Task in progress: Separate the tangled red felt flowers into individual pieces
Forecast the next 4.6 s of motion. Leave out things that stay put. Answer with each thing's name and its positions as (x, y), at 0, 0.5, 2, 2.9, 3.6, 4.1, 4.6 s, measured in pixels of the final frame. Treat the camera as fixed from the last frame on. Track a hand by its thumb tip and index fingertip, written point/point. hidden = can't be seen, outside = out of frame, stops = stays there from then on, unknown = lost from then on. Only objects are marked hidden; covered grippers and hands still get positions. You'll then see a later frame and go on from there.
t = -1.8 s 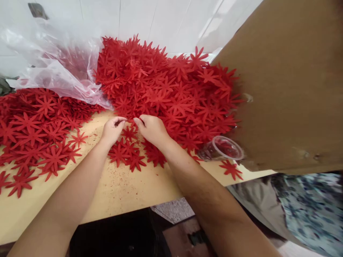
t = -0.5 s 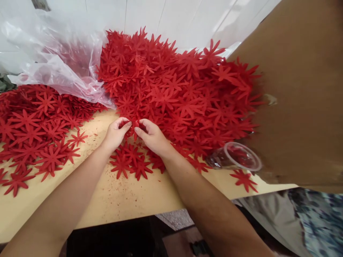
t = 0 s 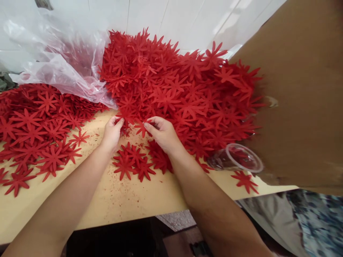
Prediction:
bunch of red felt flowers: (134, 123) (136, 121) (141, 125) (140, 118) (158, 62) (175, 42) (175, 42)
stack of red felt flowers: (159, 157) (159, 157) (159, 157) (159, 157) (159, 157) (159, 157) (150, 136)
left hand: (126, 120)/(125, 121) (137, 121)/(133, 122) (144, 129)/(139, 128) (130, 113)/(134, 122) (119, 113)/(127, 115) (129, 118)/(133, 118) (131, 119)/(134, 120)
right hand: (141, 124)/(144, 124) (146, 119)/(150, 129) (143, 120)/(145, 121) (141, 119)/(143, 122) (145, 76)/(149, 74) (159, 143)/(162, 133) (154, 132)/(145, 125)

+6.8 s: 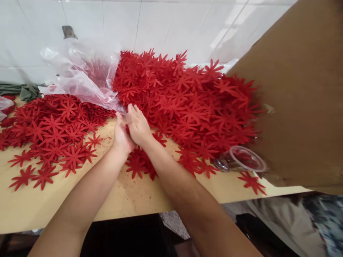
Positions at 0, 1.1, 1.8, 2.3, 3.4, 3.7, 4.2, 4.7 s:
stack of red felt flowers: hidden (138, 122) (141, 116) (143, 118) (141, 118) (143, 118) (141, 121) (144, 118)
right hand: (125, 121)/(122, 111) (140, 124)/(142, 118) (144, 119)/(143, 120) (151, 114)/(152, 116) (142, 120)/(142, 122) (151, 117)/(150, 113) (144, 122)/(143, 123) (147, 120)/(149, 117)

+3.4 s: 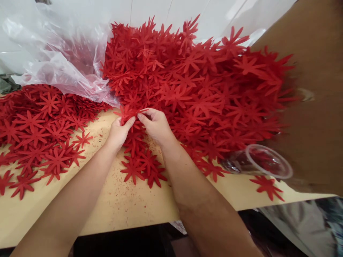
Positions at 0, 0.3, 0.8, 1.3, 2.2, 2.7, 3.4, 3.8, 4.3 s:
left hand: (136, 117)/(133, 116) (138, 120)/(135, 117) (142, 122)/(139, 119) (139, 122)/(135, 118) (137, 119)/(135, 123) (135, 119)/(133, 123) (115, 119)/(114, 113) (125, 125)/(126, 119) (135, 133)/(135, 129)
right hand: (135, 114)/(135, 116) (146, 109)/(145, 104) (137, 116)/(137, 118) (142, 112)/(144, 109) (143, 110)/(142, 114) (144, 108)/(143, 103) (146, 110)/(142, 108) (130, 143)/(133, 135) (144, 122)/(139, 122)

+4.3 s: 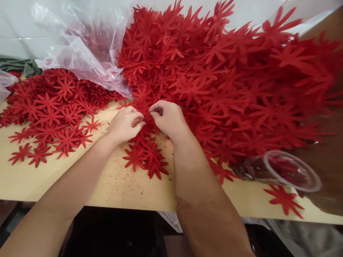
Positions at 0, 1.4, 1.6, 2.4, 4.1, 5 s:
clump of red felt flowers: (141, 149) (146, 110) (145, 109) (132, 103) (149, 108) (147, 105)
left hand: (142, 123)/(143, 119) (147, 118)/(147, 109) (150, 118)/(146, 108) (135, 110)/(132, 110) (144, 110)/(140, 114) (147, 108)/(139, 114)
right hand: (153, 114)/(148, 113) (151, 105)/(148, 105) (148, 103)/(147, 99) (137, 112)/(140, 110) unknown

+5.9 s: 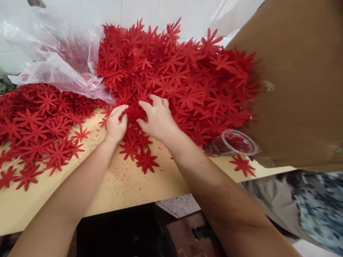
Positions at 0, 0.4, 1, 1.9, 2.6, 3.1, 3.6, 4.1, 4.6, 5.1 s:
tangled red felt flowers: (135, 143) (128, 137) (147, 123) (135, 115) (133, 113) (134, 109) (125, 109) (125, 110) (138, 115) (132, 114)
left hand: (125, 115)/(128, 106) (125, 115)/(127, 108) (146, 126)/(146, 117) (133, 108)/(132, 116) (134, 115)/(134, 112) (134, 113)/(133, 112) (123, 109)/(120, 110) (127, 110)/(128, 111) (137, 119)/(135, 119) (129, 112)/(128, 117)
right hand: (140, 117)/(140, 102) (124, 138)/(129, 129) (147, 122)/(146, 120) (152, 121)/(151, 117) (133, 111)/(134, 111) (136, 111)/(144, 112) (142, 111)/(143, 106) (138, 108)/(143, 107) (141, 105)/(146, 108) (150, 99)/(151, 111)

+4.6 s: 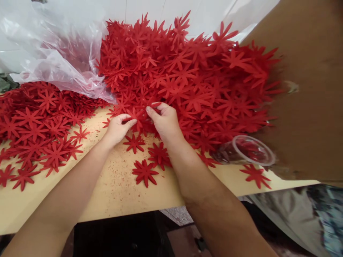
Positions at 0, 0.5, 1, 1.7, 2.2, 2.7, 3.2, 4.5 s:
tangled red felt flowers: (139, 116) (133, 115) (138, 113) (138, 117) (136, 118) (135, 122) (130, 119) (139, 118)
left hand: (138, 121)/(136, 120) (130, 113)/(128, 118) (132, 114)/(130, 119) (133, 110)/(134, 109) (131, 111)/(131, 112) (130, 113)/(129, 108) (126, 111)/(127, 108) (112, 106)/(113, 105)
right hand: (143, 106)/(148, 109) (152, 99)/(154, 112) (143, 104)/(146, 112) (132, 120)/(133, 118) (132, 125)/(133, 119) (144, 105)/(147, 117) (127, 119)/(129, 118) (137, 110)/(147, 121)

